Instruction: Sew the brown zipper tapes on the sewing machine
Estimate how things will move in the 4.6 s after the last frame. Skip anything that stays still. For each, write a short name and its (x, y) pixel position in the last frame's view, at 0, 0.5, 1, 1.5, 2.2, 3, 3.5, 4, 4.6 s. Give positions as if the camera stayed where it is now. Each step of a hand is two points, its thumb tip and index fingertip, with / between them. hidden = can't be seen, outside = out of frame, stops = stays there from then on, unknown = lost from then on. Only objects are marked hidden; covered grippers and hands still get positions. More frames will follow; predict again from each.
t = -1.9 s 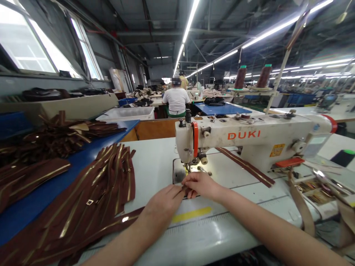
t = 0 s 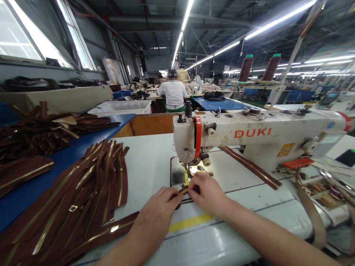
brown zipper tape with gold teeth: (120, 226) (183, 241) (185, 244) (188, 236) (192, 228) (193, 224) (194, 228) (194, 227) (195, 225)
left hand: (171, 203)/(185, 198) (181, 203)/(191, 210) (180, 211)/(192, 203) (179, 204)/(191, 196) (184, 190)/(193, 184) (187, 188)/(195, 182) (188, 186)/(195, 181) (187, 189)/(194, 184) (188, 189)/(193, 183)
right hand: (191, 189)/(190, 193) (190, 188)/(190, 192) (190, 186)/(190, 189) (196, 180)/(193, 183) (194, 190)/(192, 191) (195, 190)/(196, 193) (195, 189)/(195, 190) stops

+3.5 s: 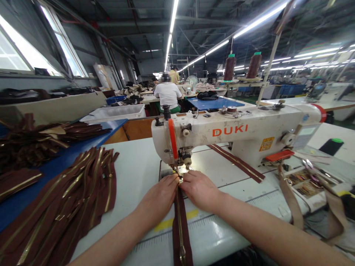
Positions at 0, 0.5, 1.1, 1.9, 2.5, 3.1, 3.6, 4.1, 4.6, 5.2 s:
brown zipper tape with gold teeth: (180, 228) (180, 226) (181, 225) (183, 221) (182, 217) (183, 227) (183, 230) (184, 228) (183, 227) (183, 223)
left hand: (174, 188)/(182, 182) (173, 190)/(181, 185) (174, 190)/(180, 184) (186, 246)/(193, 229) (186, 241)/(194, 229) (177, 231)/(189, 224) (177, 216)/(187, 214) (176, 216)/(187, 216) (177, 216)/(187, 212) (176, 207)/(184, 202)
right hand: (182, 190)/(182, 190) (182, 189)/(182, 191) (182, 188)/(182, 190) (191, 212)/(188, 223) (188, 216)/(185, 225) (188, 227)/(185, 223) (193, 219)/(190, 217) (190, 223)/(189, 222) (190, 221)/(188, 220) (188, 210)/(189, 211)

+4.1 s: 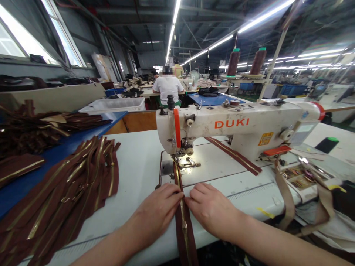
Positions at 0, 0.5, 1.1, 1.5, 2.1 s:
brown zipper tape with gold teeth: (184, 212) (183, 212) (183, 208) (181, 201) (178, 200)
left hand: (177, 201)/(187, 202) (178, 202)/(187, 198) (177, 194)/(185, 190) (176, 183)/(183, 178) (173, 181)/(181, 175)
right hand: (190, 208)/(188, 208) (189, 206)/(188, 206) (188, 197)/(189, 199) (185, 183)/(186, 183) (184, 174)/(184, 176)

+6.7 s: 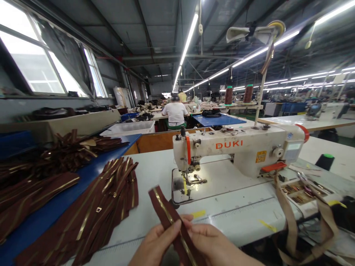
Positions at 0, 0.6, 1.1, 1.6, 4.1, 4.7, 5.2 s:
brown zipper tape with gold teeth: (177, 231) (182, 200) (184, 201) (184, 201) (184, 195) (186, 190) (188, 192)
left hand: (180, 220)/(187, 225) (183, 170)/(179, 174) (184, 197)/(189, 190) (184, 198)/(189, 191) (184, 192)/(188, 187) (186, 191)/(190, 186) (187, 192)/(189, 187)
right hand: (186, 234)/(180, 254) (189, 203)/(191, 210) (189, 199)/(190, 201) (190, 197)/(187, 199) (182, 174)/(182, 173) unknown

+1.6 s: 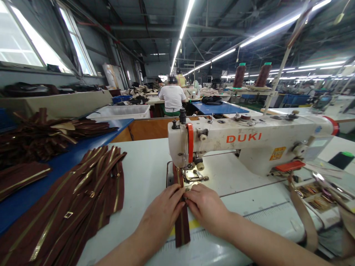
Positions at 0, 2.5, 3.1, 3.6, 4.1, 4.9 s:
brown zipper tape with gold teeth: (181, 205) (181, 196) (184, 191) stops
left hand: (181, 201)/(186, 191) (181, 192)/(186, 186) (183, 192)/(188, 185) (185, 194)/(188, 185) (185, 193)/(188, 185) (185, 198)/(189, 189)
right hand: (188, 200)/(184, 202) (179, 170)/(179, 168) unknown

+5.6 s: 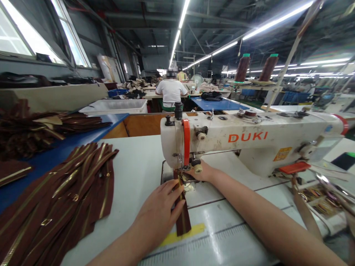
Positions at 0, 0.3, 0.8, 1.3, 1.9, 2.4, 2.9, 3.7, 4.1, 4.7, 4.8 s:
left hand: (181, 199)/(184, 188) (181, 197)/(183, 187) (181, 205)/(183, 191) (182, 242)/(191, 230) (181, 250)/(194, 239) (176, 245)/(189, 230) (179, 242)/(194, 232) (180, 243)/(195, 238) (181, 244)/(195, 236) (179, 235)/(193, 228) (179, 228)/(192, 222)

